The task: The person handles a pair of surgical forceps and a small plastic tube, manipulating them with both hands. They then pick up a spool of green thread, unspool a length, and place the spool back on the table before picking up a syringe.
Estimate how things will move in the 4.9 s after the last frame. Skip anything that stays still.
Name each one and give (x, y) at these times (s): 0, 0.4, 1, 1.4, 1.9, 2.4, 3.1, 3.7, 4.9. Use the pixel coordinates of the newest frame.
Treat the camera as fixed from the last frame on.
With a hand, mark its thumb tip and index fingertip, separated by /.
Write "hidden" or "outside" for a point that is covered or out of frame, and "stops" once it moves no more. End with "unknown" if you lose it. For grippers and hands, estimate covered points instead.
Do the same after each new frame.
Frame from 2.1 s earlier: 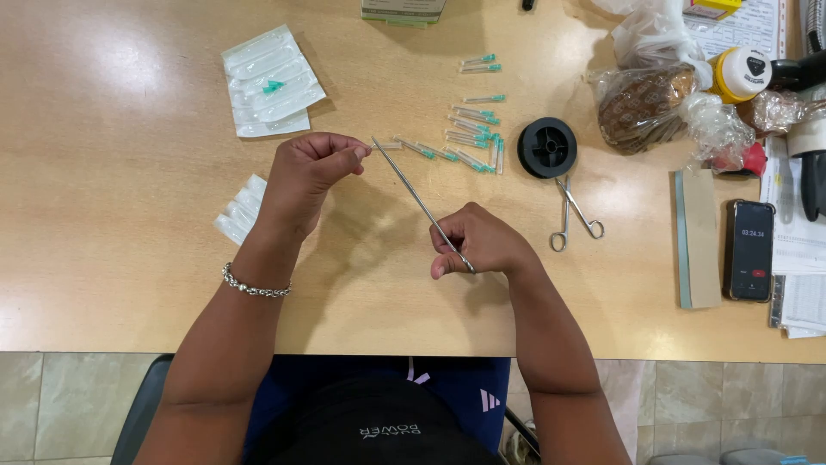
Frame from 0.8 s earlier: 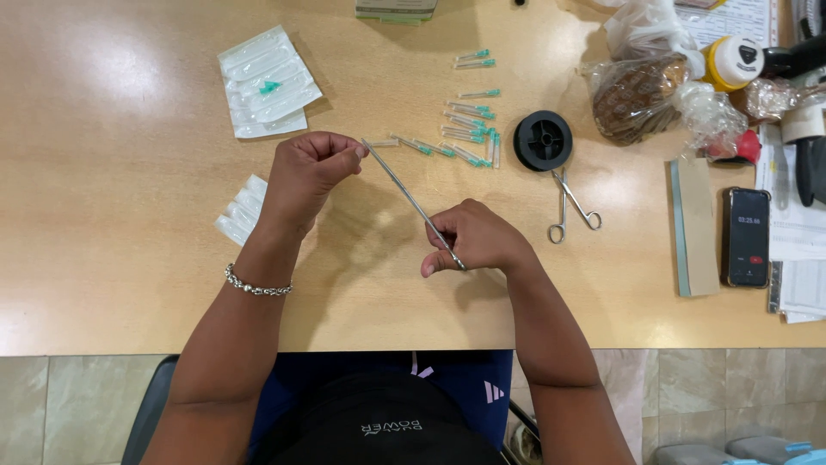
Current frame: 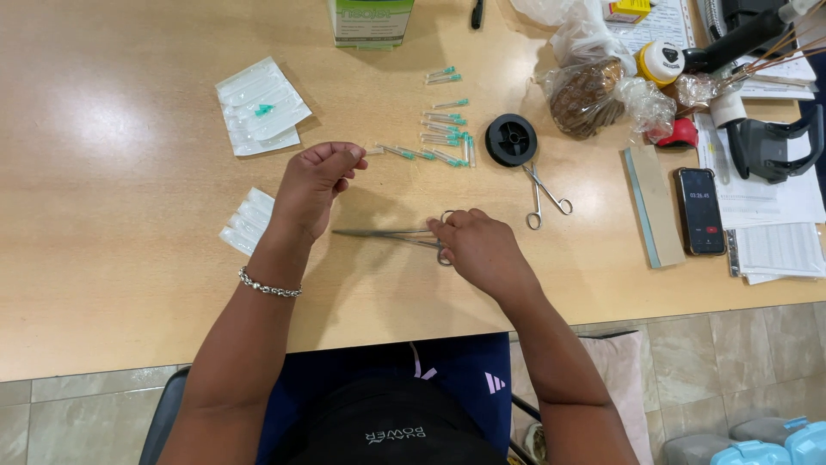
thin needle with pale thread: (365, 155) (388, 166) (396, 173) (396, 172) (394, 168) (396, 179) (401, 193) stops
left hand: (359, 155)/(361, 154) (381, 170)/(381, 170) (389, 179)/(388, 182) (391, 178)/(389, 180) (386, 173)/(386, 174) (396, 181)/(394, 180) (392, 200)/(394, 198) (395, 195)/(397, 192) (397, 198)/(399, 194)
right hand: (445, 255)/(436, 234) (397, 157)/(391, 144) (406, 159)/(404, 167) (407, 162)/(405, 166) (411, 161)/(419, 158) (399, 174)/(403, 177) (399, 188)/(407, 189) (406, 170)/(397, 177) (404, 169)/(402, 175)

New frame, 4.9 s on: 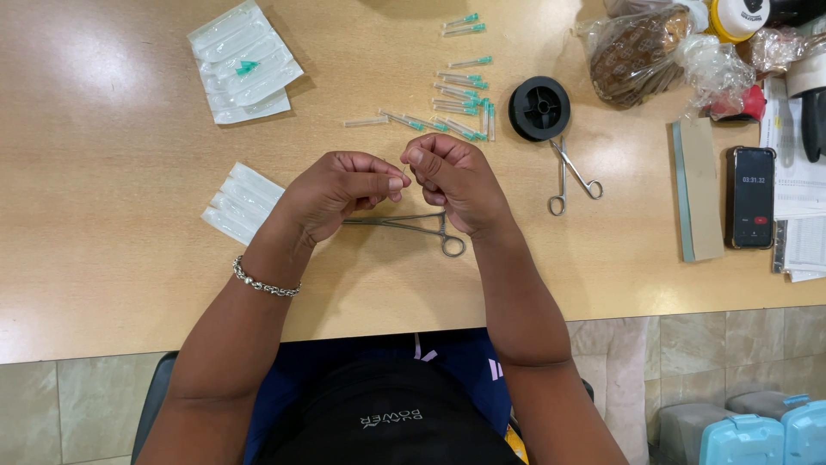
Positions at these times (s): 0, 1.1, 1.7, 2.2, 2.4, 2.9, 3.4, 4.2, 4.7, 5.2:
long steel surgical forceps: (400, 222) (400, 222) (400, 222) (400, 222) (400, 222) (400, 222) (402, 225) (409, 227) (429, 220) (446, 219)
thin needle with pale thread: (408, 174) (408, 172) (408, 174) (410, 172) (410, 172) (407, 172) (402, 157) (395, 143) (390, 144) (381, 139)
left hand: (401, 185)/(404, 178) (399, 182)/(403, 176) (400, 182)/(403, 176) (399, 184)/(403, 176) (400, 183)/(403, 177) (398, 182)/(402, 175) (392, 169)/(395, 162) (380, 152)/(382, 146) (379, 150)/(381, 144) (368, 143)/(371, 139)
right hand: (410, 150)/(409, 156) (414, 147)/(410, 150) (409, 147)/(409, 153) (413, 145)/(413, 151) (414, 143)/(415, 151) (426, 134)/(410, 148) (453, 264)/(440, 216) (457, 277)/(457, 234) (471, 273)/(475, 246) (457, 278)/(472, 249)

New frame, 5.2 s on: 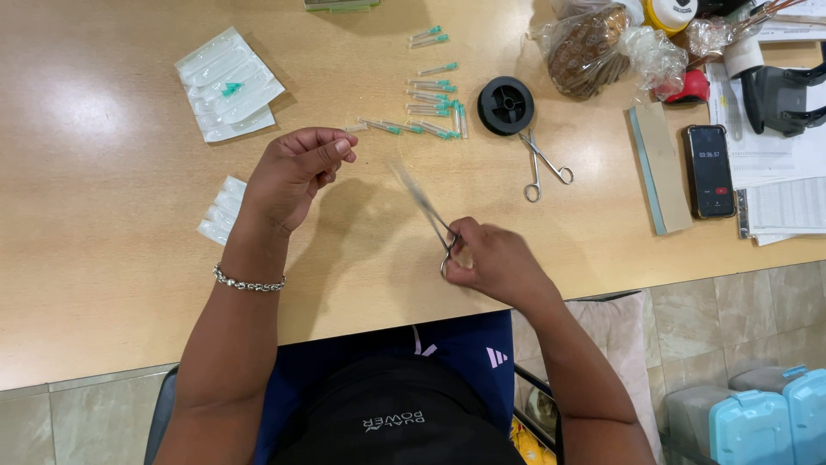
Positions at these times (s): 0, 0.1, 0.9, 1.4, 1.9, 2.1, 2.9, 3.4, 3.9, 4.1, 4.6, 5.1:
long steel surgical forceps: (429, 213) (447, 212) (410, 204) (408, 206) (406, 207) (404, 207) (410, 204) (406, 207) (401, 203) (400, 203) (398, 205) (406, 203)
thin needle with pale thread: (360, 139) (360, 139) (397, 176) (399, 183) (397, 183) (394, 182) (395, 177) (382, 161) (388, 175) stops
left hand: (348, 144)/(351, 141) (349, 143)/(351, 140) (392, 179)/(391, 175) (395, 187)/(395, 179) (391, 187)/(393, 177) (389, 186)/(392, 175) (388, 182)/(390, 174) (379, 164)/(379, 158) (383, 180)/(384, 173) stops
right hand: (445, 268)/(456, 239) (439, 292)/(445, 259) (477, 253)/(403, 268) (477, 253)/(408, 272) (473, 258)/(409, 274) (467, 256)/(414, 273) (473, 242)/(412, 272) (475, 246)/(402, 279) (466, 236)/(402, 272) (459, 237)/(406, 271) (455, 236)/(409, 272) (466, 227)/(398, 265)

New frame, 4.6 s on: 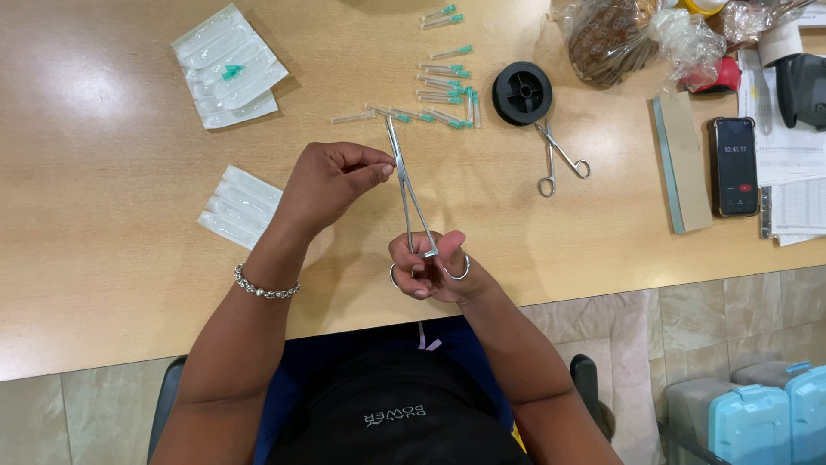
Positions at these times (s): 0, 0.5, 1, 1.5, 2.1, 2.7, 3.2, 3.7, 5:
long steel surgical forceps: (409, 198) (417, 196) (419, 193) (422, 189) (419, 190) (419, 189) (415, 209) (397, 214) (397, 214)
thin needle with pale thread: (396, 165) (398, 165) (353, 132) (360, 134) (357, 137) (358, 138) (342, 127) (366, 140) (392, 156)
left hand: (389, 169)/(394, 161) (391, 172)/(394, 162) (352, 139)/(354, 118) (360, 146)/(361, 123) (357, 149)/(360, 126) (360, 151)/(361, 126) (342, 137)/(342, 113) (363, 150)/(365, 132) (385, 171)/(388, 160)
right hand: (468, 232)/(418, 267) (481, 224)/(408, 260) (451, 265)/(468, 244) (454, 253)/(467, 236) (443, 252)/(460, 242) (435, 250)/(459, 239) (460, 251)/(464, 220) (425, 198)/(421, 192) (400, 139)/(397, 139)

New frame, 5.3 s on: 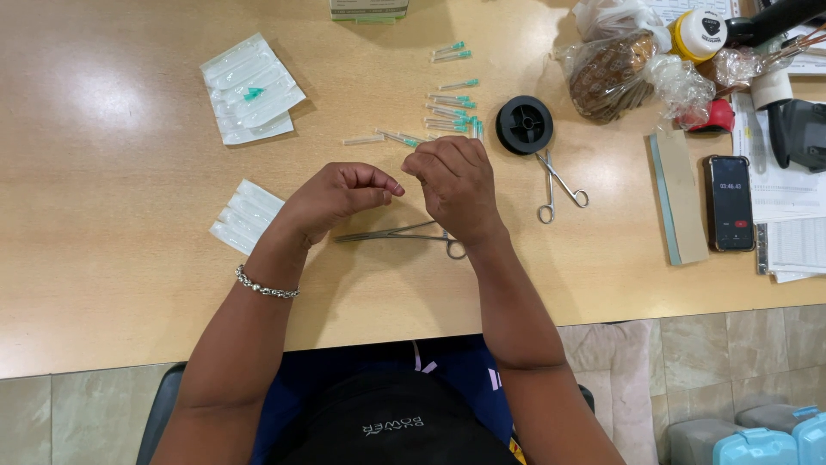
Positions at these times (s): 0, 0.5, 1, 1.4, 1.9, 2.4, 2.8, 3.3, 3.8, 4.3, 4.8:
thin needle with pale thread: (400, 178) (383, 167) (407, 177) (404, 172) (405, 172) (407, 175) (394, 169) (389, 172) (398, 171) (398, 161) (397, 164)
left hand: (392, 198)/(398, 187) (368, 158)/(372, 147) (401, 195)/(408, 175) (396, 189)/(403, 165) (394, 190)/(403, 168) (399, 195)/(410, 173) (384, 168)/(386, 141) (383, 166)/(388, 138) (397, 190)/(403, 169) (394, 172)/(399, 158) (396, 170)/(399, 154)
right hand: (407, 162)/(405, 162) (388, 180)/(392, 176) (410, 163)/(408, 160) (409, 164)/(409, 165) (408, 164)/(405, 165) (411, 166)/(408, 166) (398, 173)/(398, 174) (392, 175)/(396, 179) (410, 160)/(409, 164) (405, 163)/(405, 164) (408, 166)/(405, 173)

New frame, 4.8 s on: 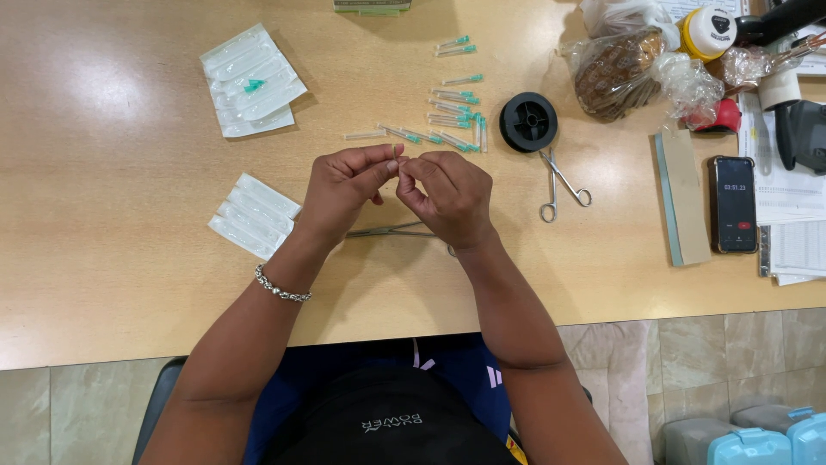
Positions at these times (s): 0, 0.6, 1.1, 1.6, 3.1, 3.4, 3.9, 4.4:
thin needle with pale thread: (399, 160) (394, 163) (399, 191) (396, 195) (403, 169) (404, 178) (395, 175) (392, 177)
left hand: (398, 166)/(401, 150) (396, 177)/(398, 161) (400, 202)/(391, 165) (396, 208)/(395, 167) (393, 176)/(392, 176) (402, 180)/(399, 182) (389, 177)/(389, 175) (386, 177)/(387, 182)
right hand: (410, 163)/(407, 170) (420, 161)/(421, 136) (403, 192)/(397, 151) (400, 195)/(394, 191) (392, 192)/(398, 159) (385, 188)/(383, 147) (393, 179)/(391, 162) (395, 185)/(386, 163)

